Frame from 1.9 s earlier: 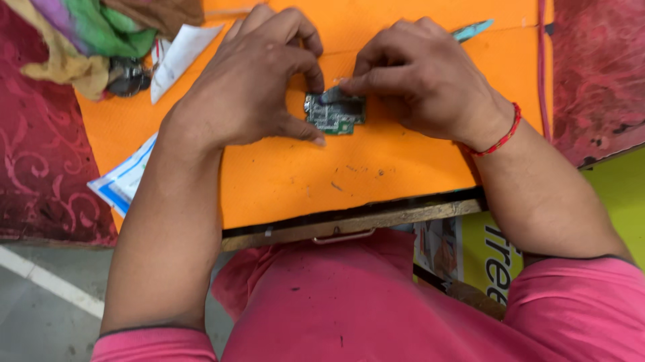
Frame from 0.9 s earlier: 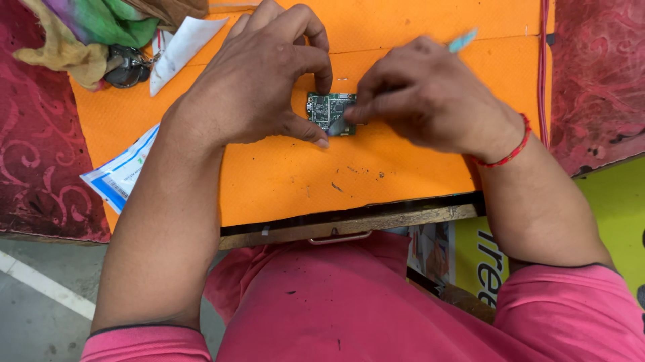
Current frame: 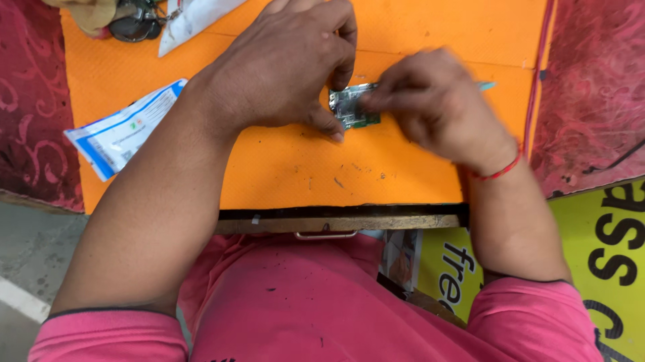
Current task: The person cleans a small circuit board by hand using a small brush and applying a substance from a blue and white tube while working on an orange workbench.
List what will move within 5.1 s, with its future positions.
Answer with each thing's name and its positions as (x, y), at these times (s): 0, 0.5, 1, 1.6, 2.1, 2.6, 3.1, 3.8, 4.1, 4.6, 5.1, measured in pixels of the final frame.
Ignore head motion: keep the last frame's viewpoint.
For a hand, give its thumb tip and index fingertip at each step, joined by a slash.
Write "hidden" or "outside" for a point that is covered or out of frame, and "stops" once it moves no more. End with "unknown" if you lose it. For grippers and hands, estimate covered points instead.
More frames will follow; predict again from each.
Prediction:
small green circuit board: (354, 107) (357, 106) (360, 103) (352, 104) (350, 106) (358, 110) (370, 120) (366, 106) (358, 86) (355, 93) (354, 94)
purple and teal toothbrush: (418, 98) (428, 96) (467, 73) (415, 97) (408, 103) (421, 95) (443, 86) (445, 85) (440, 82) (425, 89) (418, 104)
left hand: (336, 137)/(329, 89) (333, 139)/(334, 89) (332, 135)/(334, 87) (331, 136)/(333, 88) (331, 138)/(331, 88) (334, 136)/(337, 86) (328, 132)/(339, 87) (352, 132)/(343, 86) (345, 127)/(330, 72) (344, 138)/(330, 82) (341, 138)/(331, 83)
right hand: (403, 100)/(376, 99) (403, 110)/(384, 104) (423, 104)/(407, 85) (387, 118)/(366, 118) (383, 119)/(356, 115) (391, 117)/(364, 107) (408, 111)/(386, 104) (420, 105)/(398, 100) (413, 92)/(384, 82) (406, 105)/(378, 99) (405, 107)/(377, 102)

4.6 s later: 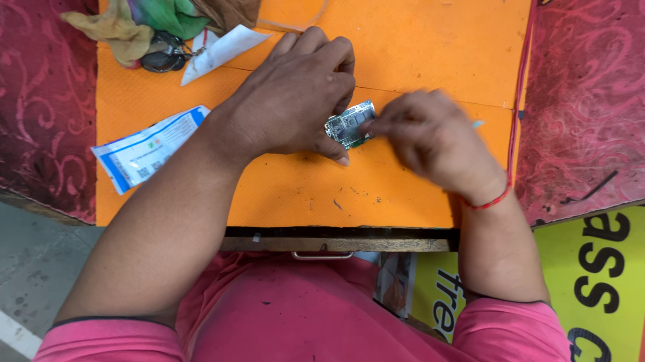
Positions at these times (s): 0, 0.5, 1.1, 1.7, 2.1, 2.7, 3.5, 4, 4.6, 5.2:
purple and teal toothbrush: (413, 126) (407, 138) (418, 121) (396, 128) (425, 115) (406, 133) (413, 122) (422, 121) (432, 123) (416, 127)
left hand: (340, 164)/(330, 114) (337, 164)/(331, 115) (332, 158)/(335, 116) (325, 157)/(326, 113) (325, 159)/(322, 117) (329, 161)/(326, 115) (322, 160)/(319, 122) (328, 152)/(335, 107) (328, 155)/(335, 109) (321, 146)/(338, 101)
right hand: (397, 139)/(372, 132) (395, 140)/(371, 134) (402, 135)/(378, 132) (389, 142)/(362, 135) (404, 130)/(380, 127) (392, 137)/(371, 135) (392, 129)/(370, 125) (396, 136)/(375, 126) (400, 134)/(378, 116) (395, 143)/(372, 129)

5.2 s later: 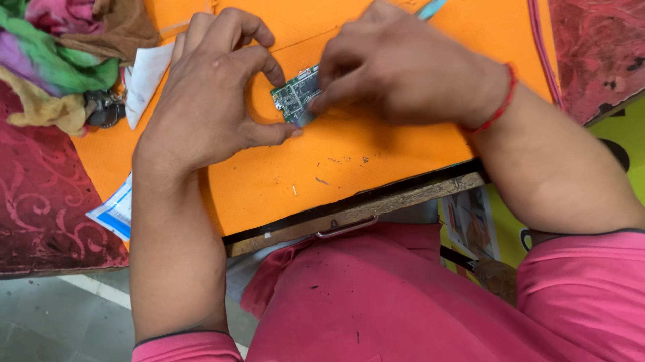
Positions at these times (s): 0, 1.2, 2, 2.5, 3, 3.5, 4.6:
purple and teal toothbrush: (370, 60) (385, 44) (387, 46) (385, 40) (373, 47) (385, 39) (377, 42)
left hand: (287, 136)/(274, 84) (289, 135)/(277, 84) (292, 135)/(277, 87) (293, 133)/(275, 86) (286, 140)/(269, 94) (285, 143)/(265, 100) (283, 140)/(264, 96)
right hand: (358, 92)/(319, 94) (360, 83)/(320, 82) (385, 70)/(340, 68) (385, 75)/(339, 72) (340, 92)/(303, 87) (352, 89)/(316, 86) (358, 88)/(316, 84)

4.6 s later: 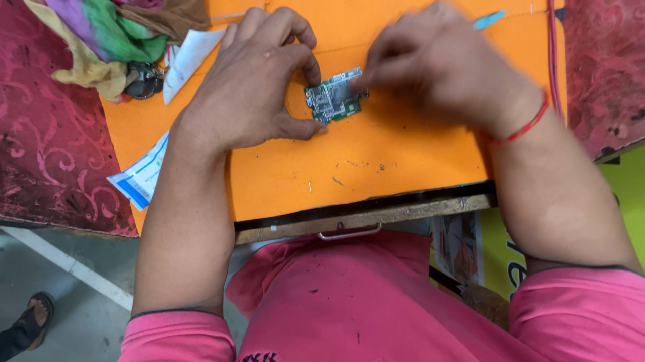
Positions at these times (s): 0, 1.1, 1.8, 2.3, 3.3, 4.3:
small green circuit board: (336, 97) (332, 101) (325, 111) (324, 112) (320, 112) (327, 109)
purple and teal toothbrush: (419, 54) (414, 57) (410, 54) (388, 54) (396, 75) (382, 67)
left hand: (314, 131)/(305, 87) (323, 136)/(301, 89) (301, 141)/(302, 96) (302, 141)/(308, 95) (320, 147)/(289, 105) (320, 147)/(300, 93)
right hand: (393, 93)/(356, 83) (388, 87)/(352, 78) (369, 102)/(348, 104) (372, 102)/(356, 106) (381, 95)/(338, 94) (360, 101)/(331, 101)

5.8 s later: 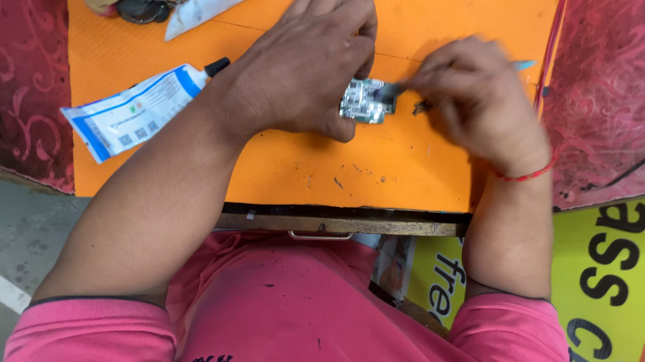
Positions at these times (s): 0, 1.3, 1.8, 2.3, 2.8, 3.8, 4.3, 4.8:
small green circuit board: (367, 101) (360, 107) (362, 105) (361, 102) (365, 117) (353, 118) stops
purple and teal toothbrush: (453, 79) (437, 86) (450, 79) (428, 95) (420, 122) (373, 188) (363, 174) (394, 175)
left hand: (340, 128)/(346, 81) (329, 128)/(350, 84) (332, 127)/(352, 80) (339, 121)/(347, 76) (345, 162)/(343, 104) (329, 209)/(333, 145) (335, 208)/(336, 145) (335, 190)/(326, 131)
right hand: (424, 93)/(403, 90) (414, 103)/(390, 99) (421, 94)/(401, 98) (406, 110)/(385, 103) (417, 147)/(424, 120) (374, 196)/(366, 152) (370, 192)/(360, 144) (386, 191)/(378, 146)

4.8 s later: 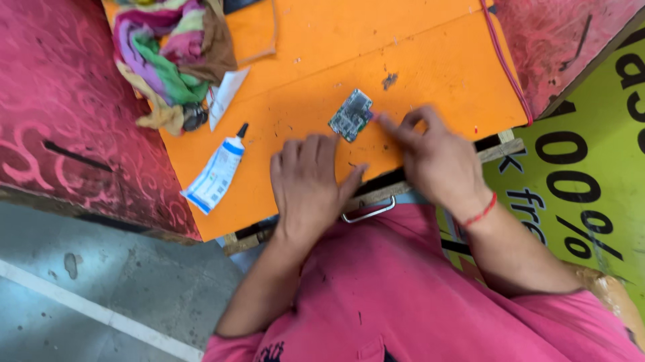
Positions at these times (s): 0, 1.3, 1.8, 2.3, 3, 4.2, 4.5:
small green circuit board: (351, 116) (333, 146) (332, 151) (335, 150) (333, 148) (328, 146) (334, 145)
purple and teal toothbrush: (403, 135) (376, 167) (366, 152) (383, 168) (374, 165) (363, 134) (362, 130)
left hand: (364, 168)/(335, 134) (331, 173)/(316, 159) (330, 174)/(317, 163) (329, 175)/(317, 165) (330, 172)/(312, 157) stops
right hand: (404, 149)/(379, 121) (393, 181)/(361, 150) (389, 174)/(362, 144) (391, 186)/(365, 159) (383, 178)/(360, 154) (385, 127)/(355, 124) (381, 129)/(360, 128)

